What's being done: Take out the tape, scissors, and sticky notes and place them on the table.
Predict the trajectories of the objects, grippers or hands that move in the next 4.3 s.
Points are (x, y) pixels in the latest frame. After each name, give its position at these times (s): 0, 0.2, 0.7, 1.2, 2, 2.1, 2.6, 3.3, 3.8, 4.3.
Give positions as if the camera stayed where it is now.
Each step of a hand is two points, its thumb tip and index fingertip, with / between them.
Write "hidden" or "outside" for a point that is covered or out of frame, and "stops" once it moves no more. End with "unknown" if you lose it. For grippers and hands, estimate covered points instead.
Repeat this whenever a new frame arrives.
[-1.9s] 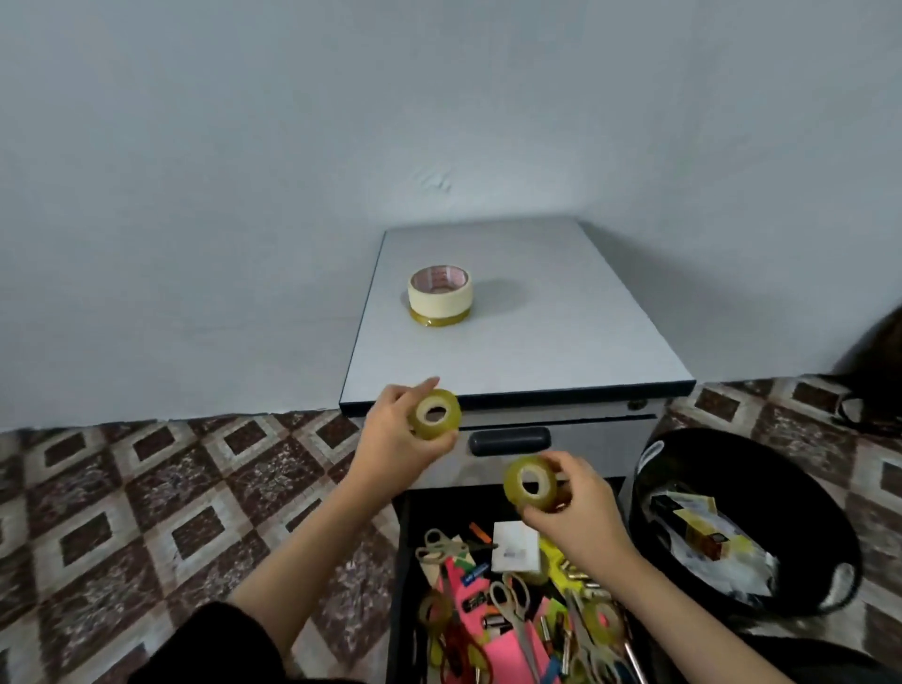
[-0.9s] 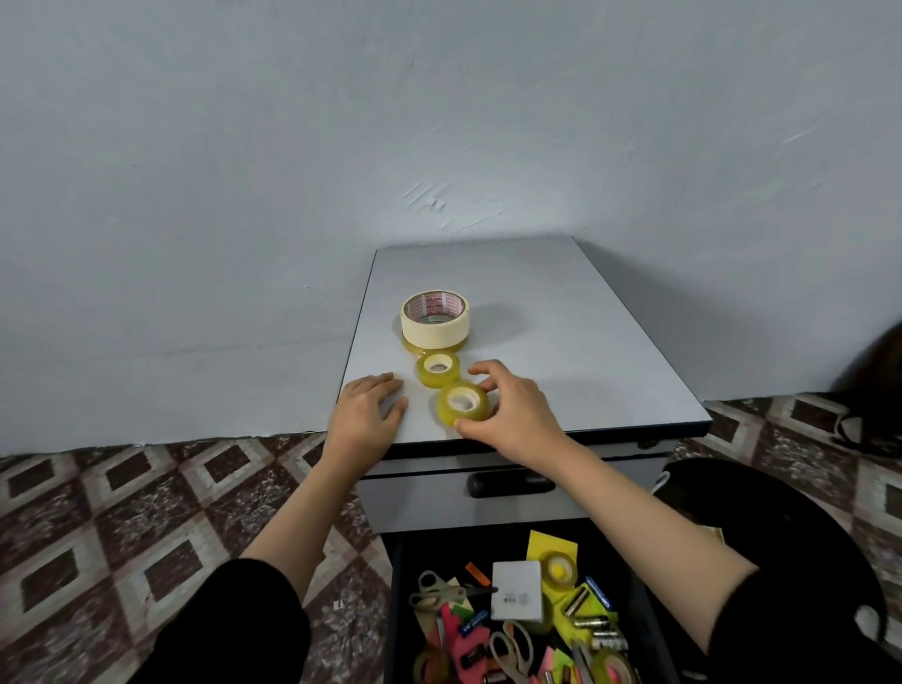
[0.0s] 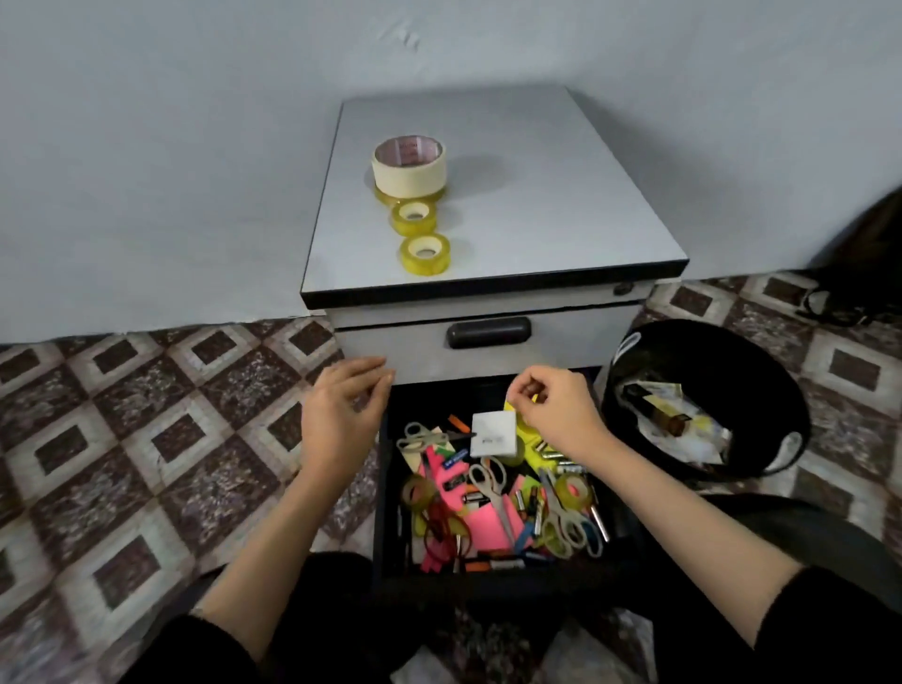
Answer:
small yellow tape roll: hidden (514, 451) (514, 451) (516, 452) (497, 442) (495, 429) (496, 244) (479, 255) (481, 254) (482, 247)
small yellow tape roll: (574, 491) (571, 491) (564, 493) (559, 494) (542, 449) (548, 432) (571, 241) (546, 250) (539, 249) (541, 243)
left hand: (387, 375)/(388, 368) (415, 466)/(418, 466) (494, 470)/(497, 451) (520, 449)/(519, 430) (514, 462)/(497, 420) (519, 449)/(498, 405) (514, 254)/(507, 192) (490, 263)/(468, 192) (485, 265)/(468, 198) (488, 383)/(479, 360)
right hand: (515, 400)/(511, 405) (543, 459)/(539, 462) (566, 496)/(564, 466) (576, 495)/(568, 470) (524, 461)/(546, 432) (529, 440)/(549, 405) (554, 258)/(572, 199) (531, 261)/(556, 202) (530, 263)/(558, 202) (550, 357)/(557, 320)

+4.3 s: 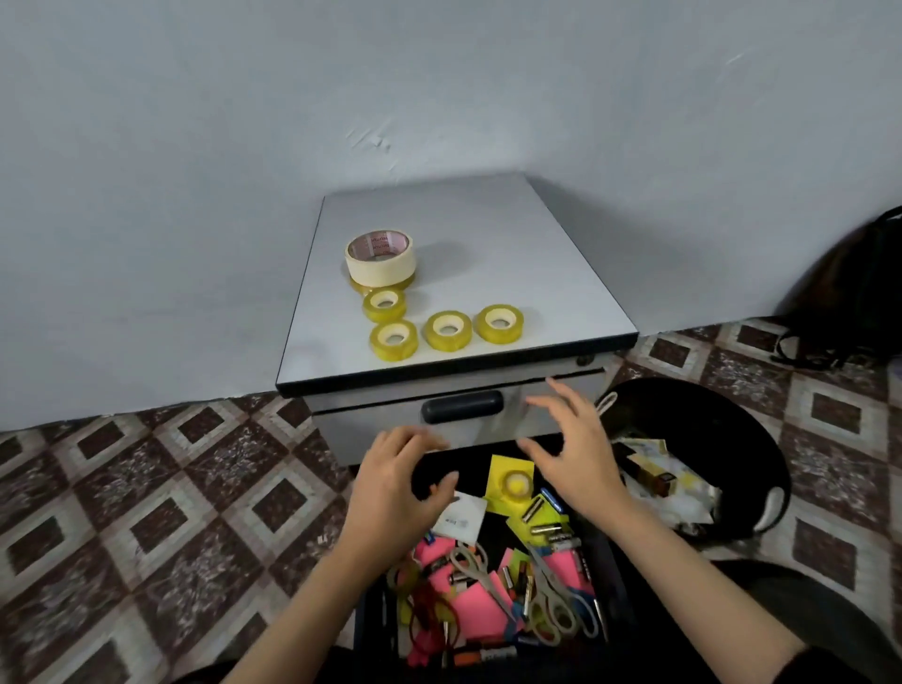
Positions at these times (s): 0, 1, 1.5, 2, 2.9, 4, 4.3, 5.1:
cream-handled scissors: (413, 519) (413, 519) (413, 519) (413, 519) (425, 514) (426, 523) (443, 522) (461, 303)
cream-handled scissors: (545, 597) (545, 597) (545, 597) (545, 597) (545, 597) (537, 573) (523, 549) (581, 336)
left hand: (454, 470)/(446, 445) (428, 617)/(428, 594) (422, 590)/(424, 562) (448, 550)/(446, 523) (411, 540)/(417, 502) (423, 552)/(407, 527) (454, 563)/(431, 546) (473, 333)/(440, 347)
right hand: (518, 436)/(523, 399) (542, 619)/(545, 570) (551, 624)/(558, 568) (526, 540)/(544, 528) (521, 522)/(528, 483) (527, 600)/(544, 588) (514, 596)/(525, 569) (558, 370)/(567, 343)

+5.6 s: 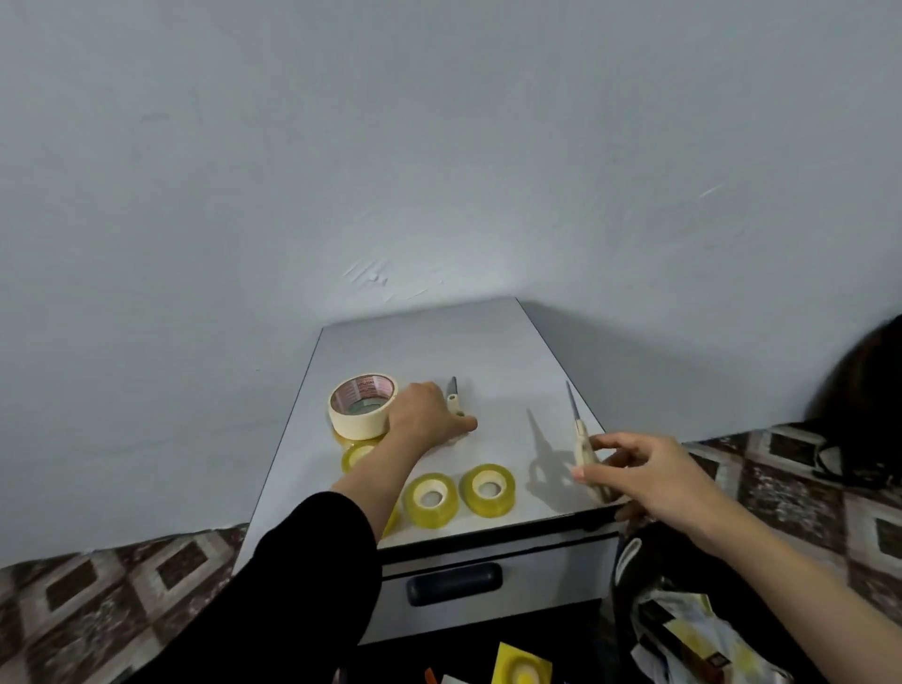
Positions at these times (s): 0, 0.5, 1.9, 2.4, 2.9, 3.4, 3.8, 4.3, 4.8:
cream-handled scissors: (582, 440) (538, 429) (463, 393) (473, 400) stops
left hand: (471, 417)/(436, 412) (456, 375)/(430, 370) (332, 439)/(321, 431) (330, 537)/(307, 503) outside outside outside outside outside
right hand: (565, 470)/(577, 445) (520, 455)/(529, 433) (444, 404)/(487, 385) (462, 555)/(459, 563) outside outside outside outside outside

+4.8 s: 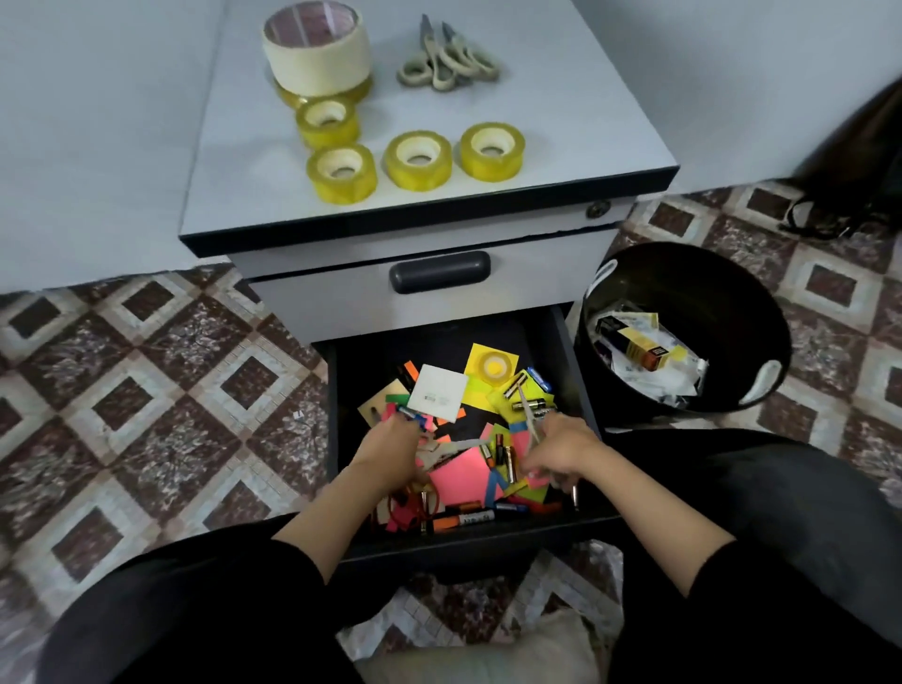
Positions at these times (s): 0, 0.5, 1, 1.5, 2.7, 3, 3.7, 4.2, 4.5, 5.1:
cream-handled scissors: (444, 451) (432, 390) (383, 79) outside (395, 57) stops
cream-handled scissors: (533, 429) (522, 382) (626, 63) (682, 14) (583, 28) outside (427, 30) (439, 38) stops
left hand: (424, 467)/(417, 431) (439, 431)/(415, 411) (403, 125)/(373, 167) outside outside (251, 67)/(230, 60) (251, 62)/(243, 68) (247, 80)/(239, 84) (281, 171)/(255, 147) (325, 445)/(323, 427)
right hand: (522, 474)/(534, 448) (497, 428)/(516, 386) (575, 144)/(590, 114) (666, 80)/(636, 86) (556, 69)/(570, 64) (434, 16)/(482, 28) (385, 43)/(437, 14) (462, 6)/(452, 22) (485, 209)/(514, 222) (443, 478)/(460, 472)

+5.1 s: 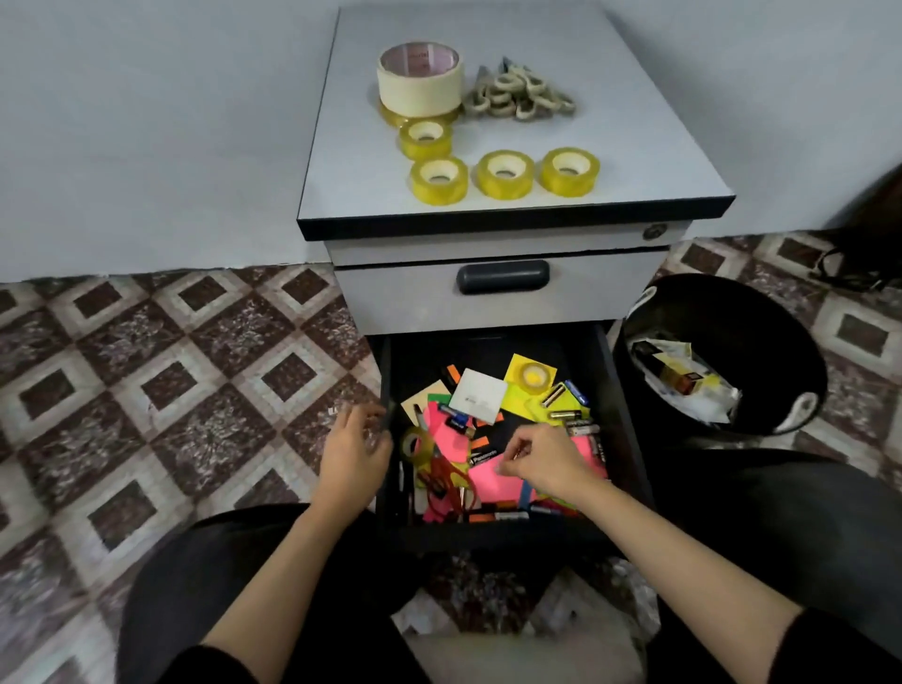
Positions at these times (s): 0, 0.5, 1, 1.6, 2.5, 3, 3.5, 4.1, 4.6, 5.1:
small yellow tape roll: (416, 446) (416, 446) (416, 446) (416, 446) (416, 446) (416, 446) (416, 446) (420, 445) (423, 445) (435, 434)
red-handled scissors: (443, 487) (427, 474) (428, 456) (507, 427) (536, 431) (534, 444) (533, 447) (533, 452) stops
small pink sticky strip: hidden hidden hidden (495, 386) (505, 408) (495, 432) (491, 440) (484, 426) stops
left hand: (384, 426)/(382, 411) (393, 429)/(379, 420) (394, 430)/(379, 418) (394, 495)/(402, 460) (478, 380)/(467, 371) (492, 405)/(483, 403) (491, 426)/(472, 422) (480, 411)/(479, 413) (418, 436)/(414, 426) (442, 449)/(428, 409)
right hand: (489, 470)/(507, 464) (418, 499)/(458, 453) (415, 496)/(447, 460) (497, 472)/(515, 443) (540, 482)/(538, 425) (542, 472)/(541, 425) (546, 476)/(539, 427) (554, 473)/(547, 436) (549, 482)/(541, 448) (545, 491)/(543, 457)

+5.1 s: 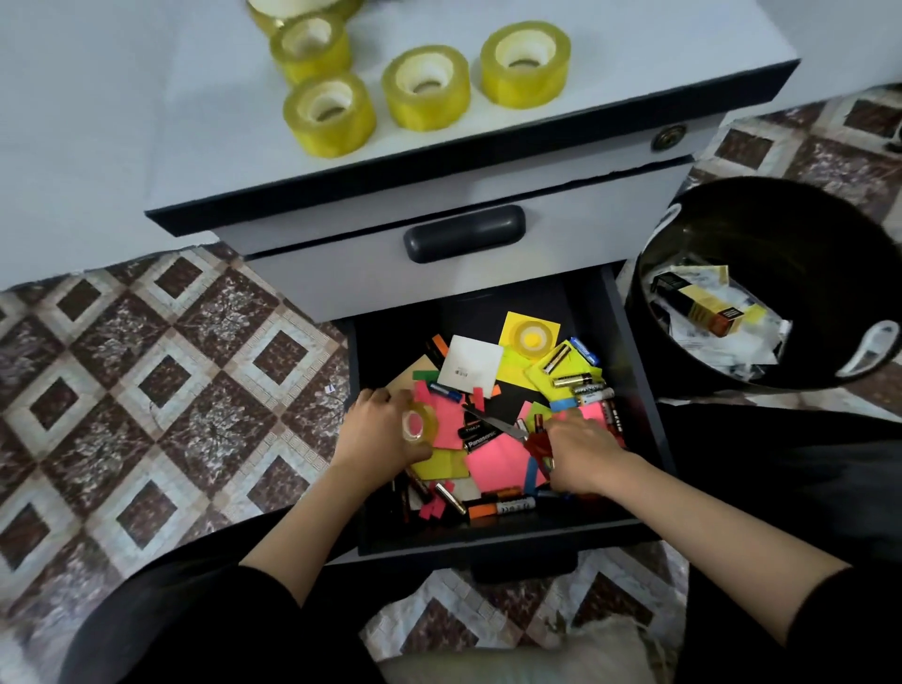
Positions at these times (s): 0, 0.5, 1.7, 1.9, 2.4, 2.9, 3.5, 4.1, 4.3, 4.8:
small yellow tape roll: (417, 424) (346, 370) (254, 108) stops
red-handled scissors: (530, 441) (521, 356) outside outside outside outside outside outside hidden hidden
left hand: (428, 441)/(409, 394) (369, 372)/(329, 317) (291, 141)/(210, 29) (285, 146)/(206, 28) (289, 142)/(198, 24) (288, 138)/(209, 40) (281, 268)/(153, 149) (376, 451)/(402, 438) (410, 446)/(418, 438) (430, 433)/(404, 409)
right hand: (552, 476)/(548, 433) (493, 440)/(526, 403) outside outside outside outside (494, 267)/(485, 288) (539, 402)/(529, 416) (553, 396)/(532, 409) (530, 424)/(513, 422)

